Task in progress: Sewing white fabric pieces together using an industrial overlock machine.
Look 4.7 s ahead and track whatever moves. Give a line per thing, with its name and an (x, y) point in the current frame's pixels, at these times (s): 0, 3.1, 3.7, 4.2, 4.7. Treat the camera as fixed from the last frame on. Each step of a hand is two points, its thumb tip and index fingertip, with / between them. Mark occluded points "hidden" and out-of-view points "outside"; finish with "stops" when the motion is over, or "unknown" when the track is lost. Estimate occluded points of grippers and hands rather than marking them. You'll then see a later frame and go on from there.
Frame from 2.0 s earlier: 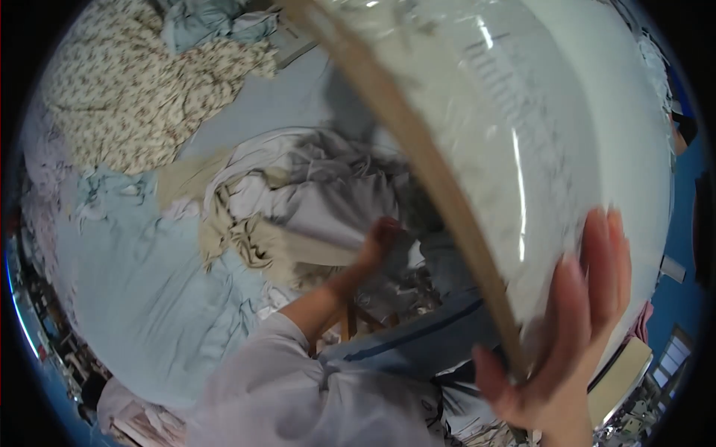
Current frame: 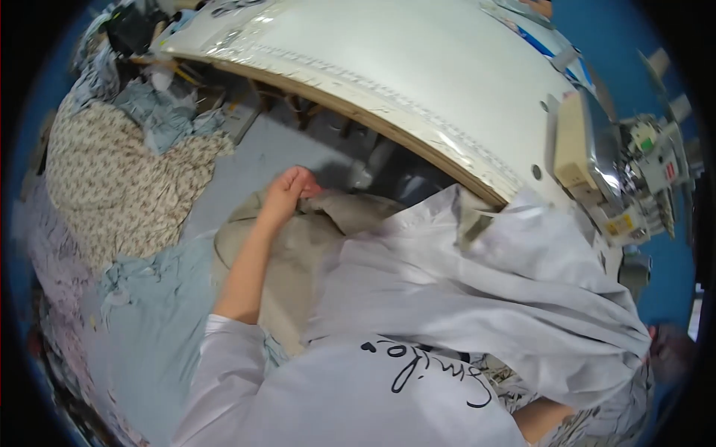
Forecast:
white and beige fabric piece: (447, 274) (503, 139) (488, 238) (529, 285) (549, 206)
right hand: (600, 242)/(593, 212) (652, 368)/(648, 354) (465, 287)/(464, 278) (549, 299)/(561, 285) (565, 310)/(569, 295)

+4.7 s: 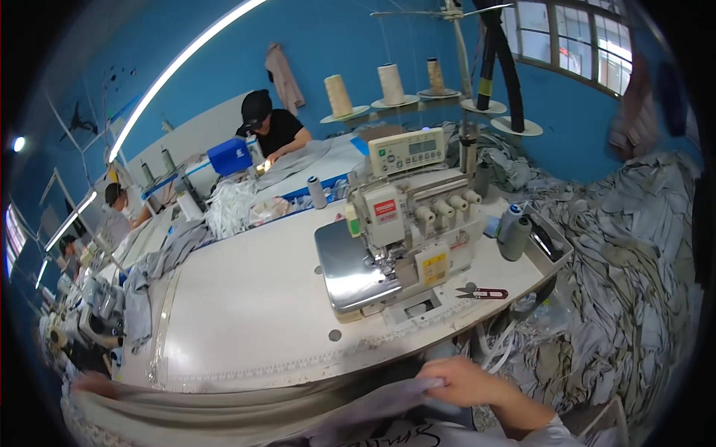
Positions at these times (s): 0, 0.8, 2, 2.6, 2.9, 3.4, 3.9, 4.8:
white and beige fabric piece: (268, 416) (330, 353) (342, 350) (347, 340) (332, 355) (342, 360) (349, 354) (347, 346)
left hand: (89, 375)/(90, 353) (346, 321)/(348, 288) (367, 296)/(371, 289) (364, 287)/(373, 275) (376, 324)/(396, 305) (378, 312)/(388, 301) (368, 315)/(380, 304) (364, 308)/(377, 295)
right hand: (430, 385)/(421, 375) (364, 311)/(358, 293) (393, 283)/(404, 289) (395, 304)/(399, 275) (397, 344)/(389, 336) (402, 320)/(405, 307) (397, 310)/(397, 312) (394, 306)/(395, 311)

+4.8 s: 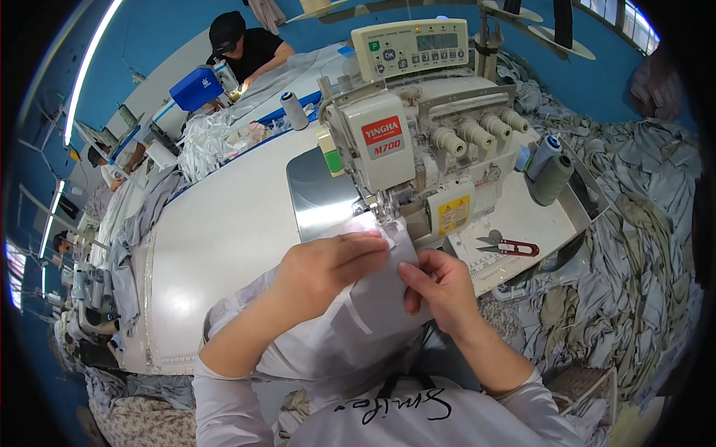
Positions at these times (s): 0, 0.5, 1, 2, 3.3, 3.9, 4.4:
white and beige fabric piece: (341, 324) (338, 298) (339, 291) (304, 265) (304, 267) (296, 275) (319, 261)
left hand: (362, 273)/(380, 255) (324, 235)/(334, 202) (272, 352)/(263, 341) (170, 192)/(154, 185) (204, 199)/(192, 181) (156, 188)/(154, 180) (268, 281)/(253, 253)

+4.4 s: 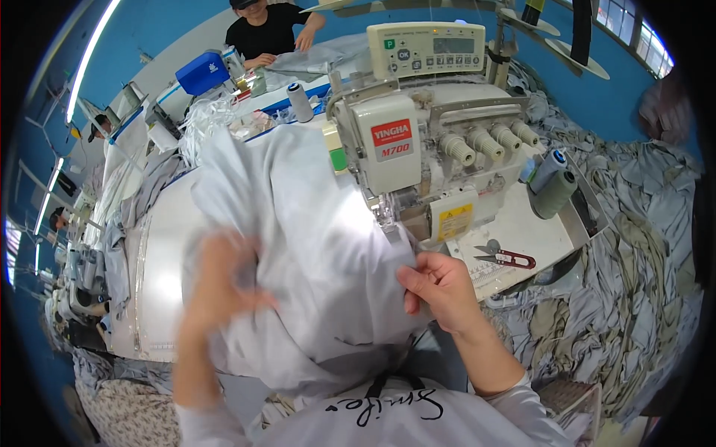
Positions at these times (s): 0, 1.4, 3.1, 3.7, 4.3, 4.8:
white and beige fabric piece: (308, 263) (309, 279) (267, 187) (291, 257) (273, 287) (291, 297)
left hand: (254, 279)/(240, 249) (231, 273)/(231, 261) unknown
right hand: (396, 273)/(402, 281) (398, 274)/(399, 278) (399, 285)/(420, 293) (396, 281)/(403, 283) (435, 344)/(429, 331) (416, 271)/(413, 271)

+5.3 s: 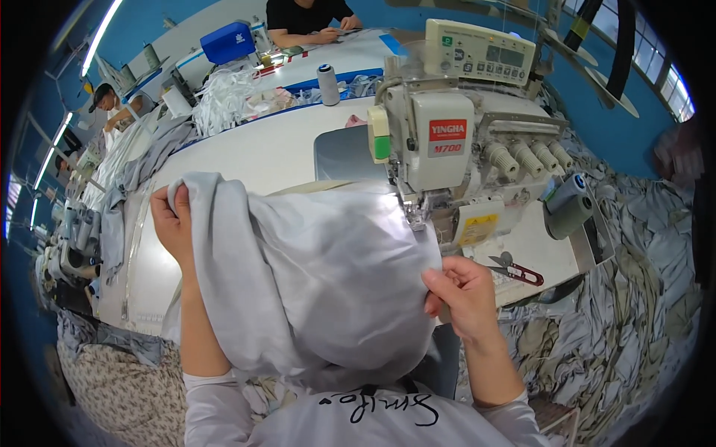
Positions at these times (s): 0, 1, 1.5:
white and beige fabric piece: (313, 279) (297, 205) (280, 186)
left hand: (180, 185)/(181, 190) outside outside
right hand: (427, 271)/(426, 273) (422, 278)/(428, 276) (412, 266)/(423, 268)

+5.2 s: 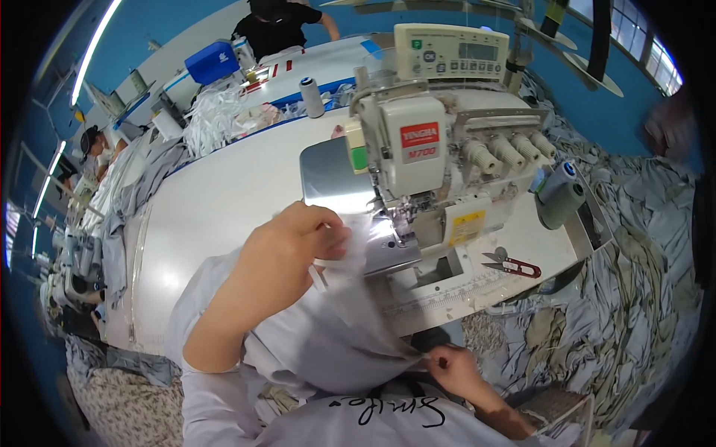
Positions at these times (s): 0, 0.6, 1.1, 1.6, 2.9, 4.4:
white and beige fabric piece: (308, 330) (297, 334) (295, 312) (321, 317) (320, 278) (240, 263)
left hand: (324, 253)/(341, 232) (348, 291)/(368, 269) (372, 271)/(397, 244) (363, 282)/(364, 218) (225, 189)/(227, 179) (371, 334)/(364, 281)
right hand: (424, 364)/(430, 361) (394, 357)/(392, 342) (410, 284)/(407, 289) (409, 279)/(410, 287) (404, 288)/(406, 292) (385, 60)/(374, 67)

